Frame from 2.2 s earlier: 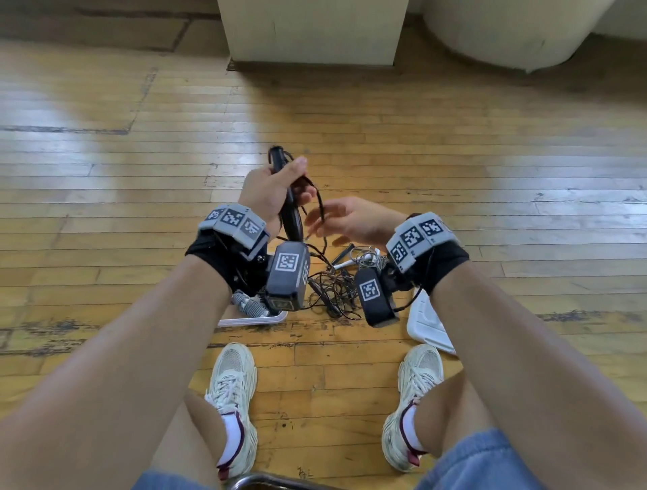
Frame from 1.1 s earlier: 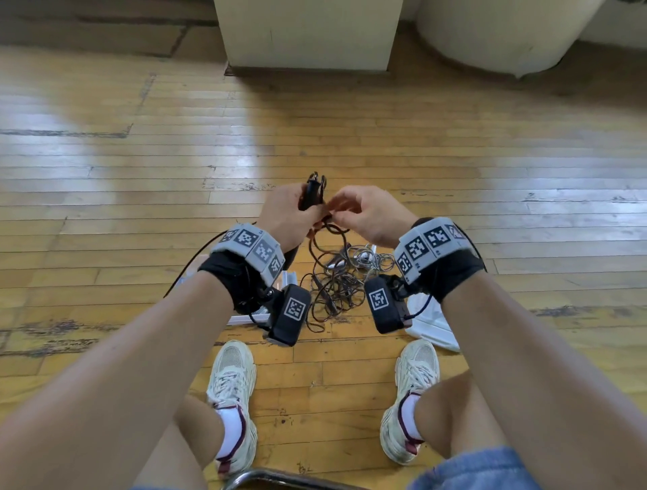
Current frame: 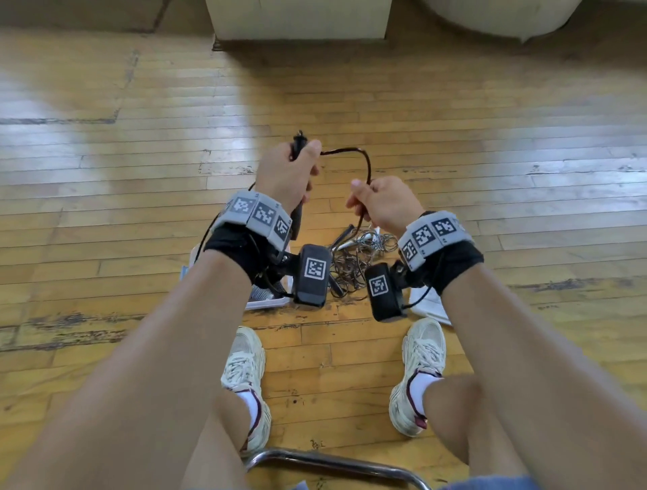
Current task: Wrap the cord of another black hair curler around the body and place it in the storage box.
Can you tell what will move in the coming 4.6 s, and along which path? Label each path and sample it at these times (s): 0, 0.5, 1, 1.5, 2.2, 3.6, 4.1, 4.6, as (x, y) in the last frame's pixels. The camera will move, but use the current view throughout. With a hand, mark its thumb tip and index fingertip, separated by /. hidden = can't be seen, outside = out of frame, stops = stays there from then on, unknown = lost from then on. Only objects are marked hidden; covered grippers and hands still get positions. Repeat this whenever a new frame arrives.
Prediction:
black hair curler with cord: (297, 187) (312, 215) (285, 187) (288, 172) (299, 207) (265, 190) (283, 198) (273, 224)
left hand: (317, 144)/(318, 162) (335, 192)/(336, 195) (305, 154)/(307, 158) (302, 139)/(306, 141) (325, 172)/(326, 182) (283, 144)/(289, 157) (304, 157)/(307, 164) (312, 173)/(315, 188)
right hand: (354, 178)/(350, 205) (358, 156)/(344, 156) (346, 178)/(338, 190) (322, 190)/(306, 185) (355, 132)/(337, 135) (315, 183)/(309, 194) (317, 181)/(302, 174) (337, 142)/(323, 147)

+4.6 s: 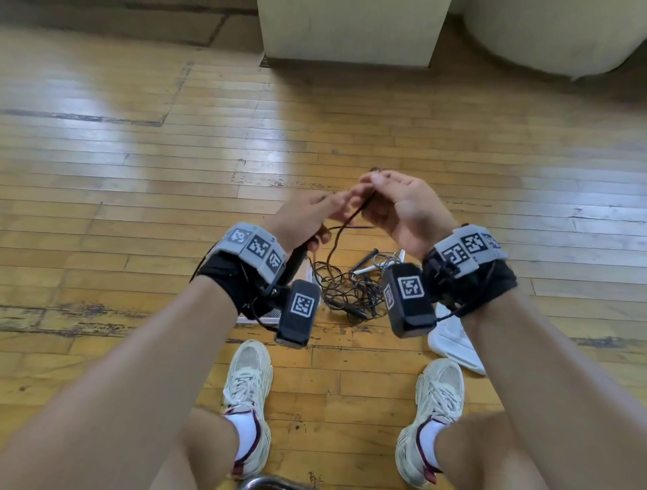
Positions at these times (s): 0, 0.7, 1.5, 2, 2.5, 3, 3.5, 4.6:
black hair curler with cord: (301, 250) (302, 224) (309, 224) (330, 247) (316, 220) (337, 245) (334, 237) (324, 206)
left hand: (348, 203)/(348, 217) (333, 176)/(336, 187) (332, 177)/(336, 187) (362, 220)/(359, 229) (338, 179)/(341, 190) (359, 200)/(366, 219) (362, 213)/(368, 220) (316, 159)/(323, 167)
right hand: (377, 174)/(362, 178) (356, 208)/(345, 216) (345, 231)/(336, 233) (401, 164)/(383, 162) (334, 234)/(334, 245) (390, 173)/(376, 177) (367, 215)/(348, 176) (342, 217)/(333, 223)

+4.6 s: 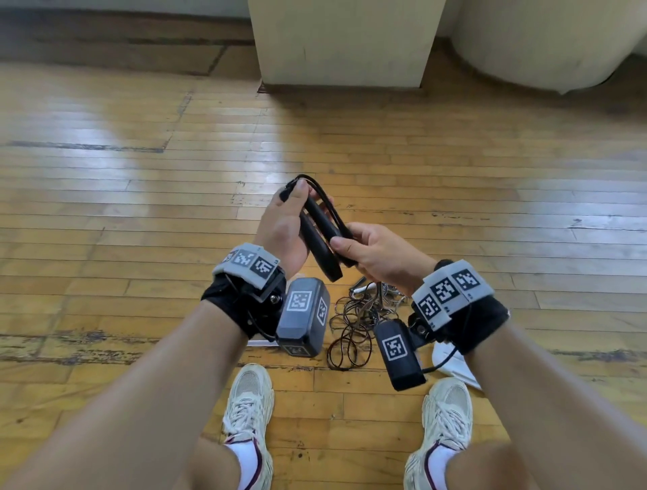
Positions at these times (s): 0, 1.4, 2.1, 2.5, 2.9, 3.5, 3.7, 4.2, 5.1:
black hair curler with cord: (316, 230) (333, 239) (343, 227) (346, 228) (344, 239) (333, 254) (334, 262) (338, 246) (329, 242)
left hand: (307, 184)/(314, 192) (327, 222)/(329, 227) (325, 214)/(327, 208) (338, 223)/(345, 218) (340, 254)/(334, 224) (326, 261)/(326, 244) (327, 263)/(329, 251) (361, 260)/(342, 235) (354, 258)/(346, 229)
right hand: (334, 240)/(327, 246) (342, 266)/(348, 247) (370, 207)/(358, 221) (369, 207)/(371, 219) (361, 216)/(367, 218) (342, 250)/(367, 249) (356, 243)/(367, 251) (367, 222)/(365, 231) (376, 234)/(375, 251)

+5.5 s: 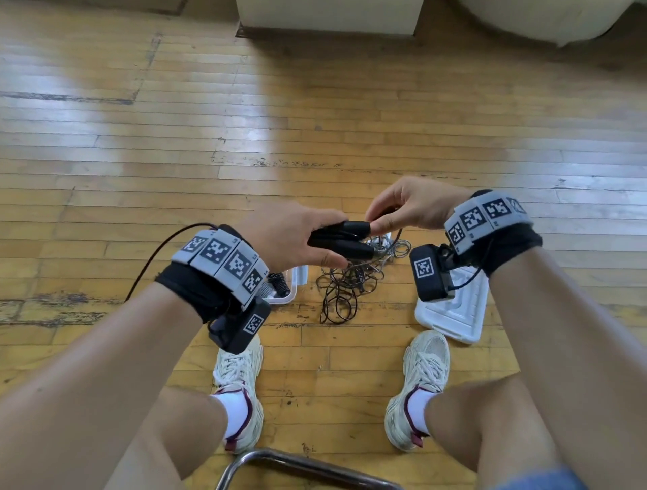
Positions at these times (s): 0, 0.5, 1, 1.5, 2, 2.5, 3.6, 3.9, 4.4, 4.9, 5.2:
black hair curler with cord: (323, 240) (348, 286) (316, 202) (303, 180) (303, 176) (312, 188) (331, 241) (320, 229) (311, 196) (298, 183) (305, 180)
left hand: (349, 260)/(354, 226) (358, 301)/(347, 282) (336, 205)/(315, 202) (323, 178)/(294, 150) (321, 171)/(311, 153) (324, 149)/(344, 181) (345, 256)/(329, 221) (328, 239)/(313, 219) (328, 204)/(306, 190) (312, 186)/(303, 181) (317, 181)/(308, 174)
right hand: (369, 231)/(362, 233) (353, 256)/(351, 256) (345, 183)/(338, 194) (349, 176)/(340, 168) (338, 171)/(329, 187) (356, 190)/(345, 196) (335, 219)/(327, 218) (332, 208)/(349, 223) (335, 200)/(339, 200) (333, 170)/(322, 186) (331, 181)/(326, 188)

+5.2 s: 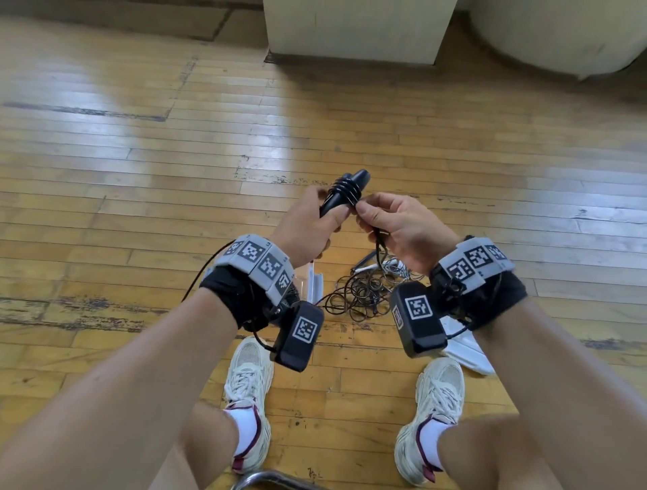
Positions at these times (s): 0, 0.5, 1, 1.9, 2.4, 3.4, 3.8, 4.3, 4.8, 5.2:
black hair curler with cord: (333, 204) (342, 207) (358, 206) (355, 203) (348, 192) (338, 196) (348, 205) (316, 186) (344, 186) (348, 197)
left hand: (344, 205)/(335, 198) (347, 188)/(357, 204) (365, 201)/(353, 209) (362, 213)/(345, 201) (349, 201)/(333, 185) (336, 204)/(322, 187) (343, 211)/(335, 193) (320, 191)/(305, 183) (347, 195)/(336, 170) (357, 205)/(339, 185)
right hand: (357, 206)/(352, 213) (362, 197)/(368, 207) (375, 198)/(378, 198) (374, 194)/(380, 180) (380, 181)/(374, 191) (371, 196)/(369, 194) (358, 228)/(370, 231) (356, 232)/(362, 238) (365, 197)/(374, 191) (377, 203)/(371, 233)

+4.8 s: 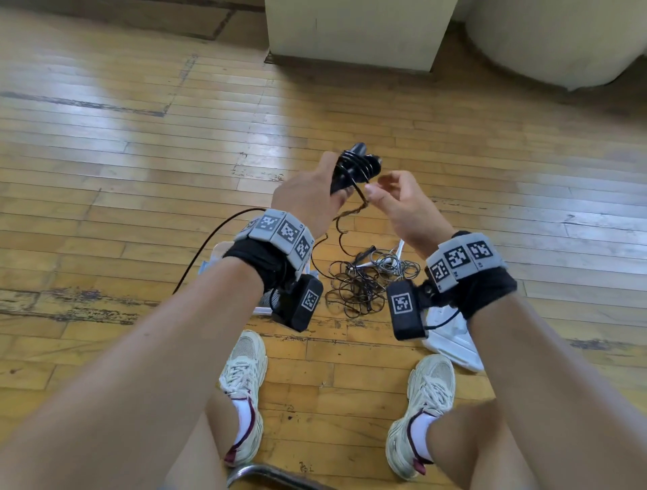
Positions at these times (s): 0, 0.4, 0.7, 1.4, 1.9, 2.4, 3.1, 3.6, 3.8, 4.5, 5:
black hair curler with cord: (344, 177) (348, 185) (344, 211) (350, 207) (354, 207) (348, 207) (337, 209) (338, 210) (335, 214) (330, 215) (342, 205)
left hand: (346, 186)/(337, 161) (357, 194)/(340, 175) (356, 219)/(337, 205) (354, 196)/(364, 207) (362, 201)/(357, 205) (355, 216)/(340, 194) (344, 212)/(342, 214) (339, 192)/(356, 210) (337, 189)/(356, 216) (328, 174)/(352, 221) (346, 218)/(325, 193)
right hand: (364, 187)/(373, 184) (376, 191)/(370, 220) (372, 221)/(364, 235) (369, 197)/(371, 219) (377, 190)/(379, 180) (352, 198)/(366, 196) (358, 217)/(356, 218) (352, 201)/(360, 193) (356, 198)/(359, 184) (357, 202)/(361, 182) (352, 194)/(367, 190)

